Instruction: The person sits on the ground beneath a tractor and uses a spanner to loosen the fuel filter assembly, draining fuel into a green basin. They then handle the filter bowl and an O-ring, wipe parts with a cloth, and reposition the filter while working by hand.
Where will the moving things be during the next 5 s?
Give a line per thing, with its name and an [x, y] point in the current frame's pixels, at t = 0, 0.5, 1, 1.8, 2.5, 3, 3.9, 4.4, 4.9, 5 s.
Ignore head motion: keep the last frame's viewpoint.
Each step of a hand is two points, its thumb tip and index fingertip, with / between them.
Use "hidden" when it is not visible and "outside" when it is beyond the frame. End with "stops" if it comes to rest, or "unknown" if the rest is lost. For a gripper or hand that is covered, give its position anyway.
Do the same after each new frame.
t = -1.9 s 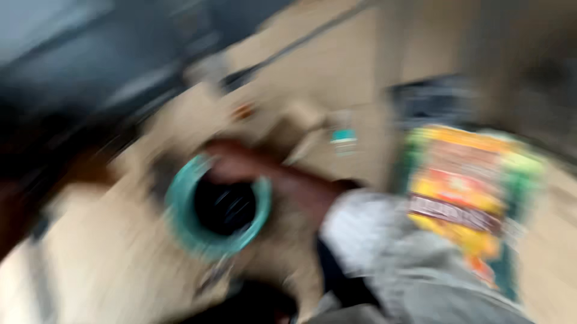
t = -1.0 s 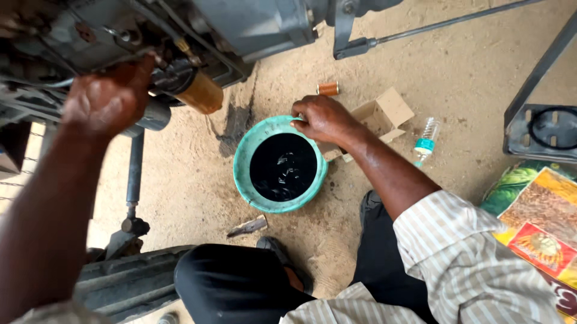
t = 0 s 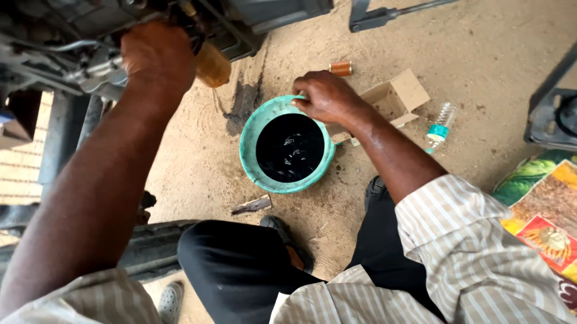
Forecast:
metal spanner: hidden hidden hidden hidden [213, 35] [212, 30] [196, 41] [203, 30] [202, 39] [199, 37]
left hand: [180, 53]/[170, 46] [160, 65]/[149, 64] [144, 56]/[159, 26] [187, 52]/[170, 28] [208, 37]/[201, 25] [177, 44]/[183, 27] [200, 69]/[212, 54] [192, 47]/[209, 46] [177, 20]/[205, 46] [179, 26]/[204, 45]
right hand: [293, 105]/[299, 97] [301, 97]/[305, 89] [299, 102]/[302, 96] [298, 102]/[303, 95] [208, 82]/[206, 51] [233, 42]/[226, 34] [214, 71]/[199, 55] [217, 35]/[209, 44] [216, 57]/[206, 55] [213, 54]/[204, 52]

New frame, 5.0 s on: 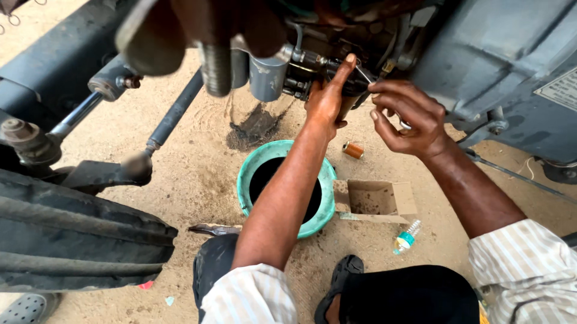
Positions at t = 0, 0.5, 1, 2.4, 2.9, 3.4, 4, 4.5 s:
metal spanner: [377, 88] [376, 85] [374, 86] hidden hidden [382, 83] [405, 137] [378, 178]
left hand: [352, 64]/[318, 78] [347, 100]/[326, 79] [348, 102]/[326, 79] [351, 109]/[335, 89] [337, 108]/[335, 96] [312, 103]/[328, 102] [308, 100]/[325, 100] [305, 100]/[312, 99]
right hand: [373, 106]/[372, 100] [376, 101]/[376, 94] [371, 100]/[369, 94] [289, 75]/[294, 78] [283, 54]/[282, 56] [365, 75]/[363, 64] [411, 132]/[409, 125] [376, 180]/[372, 169]

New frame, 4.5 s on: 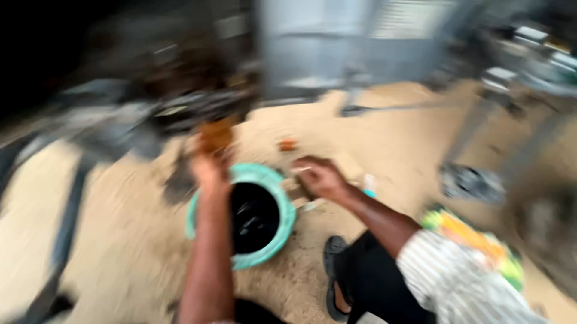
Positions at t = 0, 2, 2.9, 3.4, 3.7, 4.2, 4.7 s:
dark patterned cloth: hidden hidden hidden [283, 175] [269, 195] [222, 181] [226, 155]
left hand: [199, 134]/[209, 128] [208, 144]/[218, 144] [279, 153]/[300, 149] [257, 165]/[281, 155] [240, 179]/[239, 163] [200, 169]/[214, 158] [190, 124]/[210, 118]

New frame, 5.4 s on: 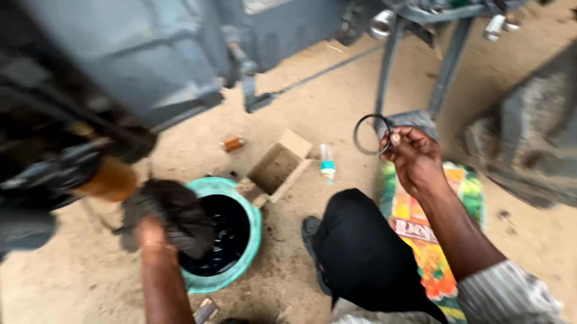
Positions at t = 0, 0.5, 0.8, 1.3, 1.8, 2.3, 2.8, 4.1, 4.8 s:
black rubber O-ring: [372, 134] [249, 194] [232, 194] [201, 217] [167, 239] [88, 258] [55, 274] [60, 274] [64, 270]
dark patterned cloth: [170, 216] [216, 265] [212, 274] [168, 284] [157, 294] [104, 314] outside outside outside
left hand: [141, 200]/[159, 190] [204, 256]/[204, 234] [208, 256]/[198, 247] [161, 281]/[148, 254] [144, 268]/[146, 262] [71, 301]/[78, 293] outside/[43, 315] [43, 322]/[50, 313] [48, 318]/[54, 311]
right hand: [393, 137]/[389, 136] [260, 175]/[250, 175] [213, 209]/[205, 212] [186, 238]/[181, 230] [165, 256]/[164, 253] [133, 241]/[127, 240] [98, 258]/[94, 253] [80, 253]/[79, 254] [76, 245]/[75, 246]

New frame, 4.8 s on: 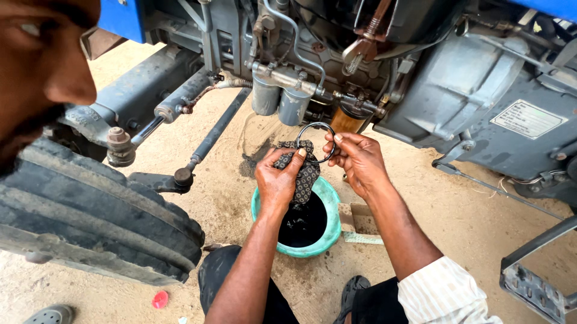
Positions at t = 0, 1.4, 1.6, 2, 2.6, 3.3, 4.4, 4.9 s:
black rubber O-ring: [316, 142] [323, 132] [323, 134] [321, 135] [323, 134] [322, 134] [315, 146] [317, 148]
dark patterned cloth: [301, 171] [290, 164] [288, 165] [289, 166] [288, 166] [289, 168] [307, 183] [304, 180]
left hand: [304, 152]/[299, 153] [300, 166]/[298, 146] [304, 166]/[302, 140] [302, 168]/[298, 135] [300, 165]/[299, 150] [298, 161]/[299, 149] [298, 161]/[298, 159] [299, 159]/[299, 158]
right hand: [337, 138]/[329, 138] [342, 137]/[340, 127] [341, 138]/[339, 129] [338, 140]/[337, 130] [341, 139]/[340, 130] [339, 140]/[338, 131] [337, 153]/[338, 145] [337, 158]/[335, 148]

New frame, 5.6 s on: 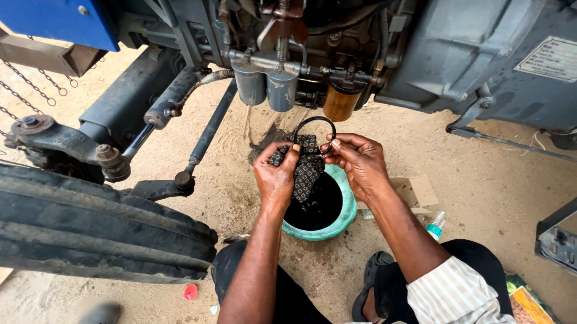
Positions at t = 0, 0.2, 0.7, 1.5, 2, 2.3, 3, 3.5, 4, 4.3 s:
black rubber O-ring: [315, 136] [316, 136] [318, 138] [319, 139] [318, 138] [322, 140] [319, 139] [339, 138] [416, 196] [425, 202]
dark patterned cloth: [303, 167] [304, 168] [306, 169] [307, 176] [307, 177] [305, 176] [310, 177] [306, 180] [308, 177] [315, 177]
left hand: [297, 148]/[297, 146] [298, 148]/[298, 147] [301, 149]/[300, 148] [302, 153]/[302, 152] [305, 154]/[304, 152] [300, 149]/[302, 149] [303, 152]/[303, 150] [298, 153]/[298, 151] [299, 153]/[301, 153] [306, 154]/[307, 152]
right hand: [335, 141]/[330, 137] [335, 143]/[331, 138] [332, 148]/[334, 141] [336, 147]/[336, 144] [340, 145]/[335, 142] [333, 150]/[333, 145] [341, 145]/[343, 135] [361, 141]/[361, 133] [418, 189]/[417, 184] [431, 193]/[428, 191]

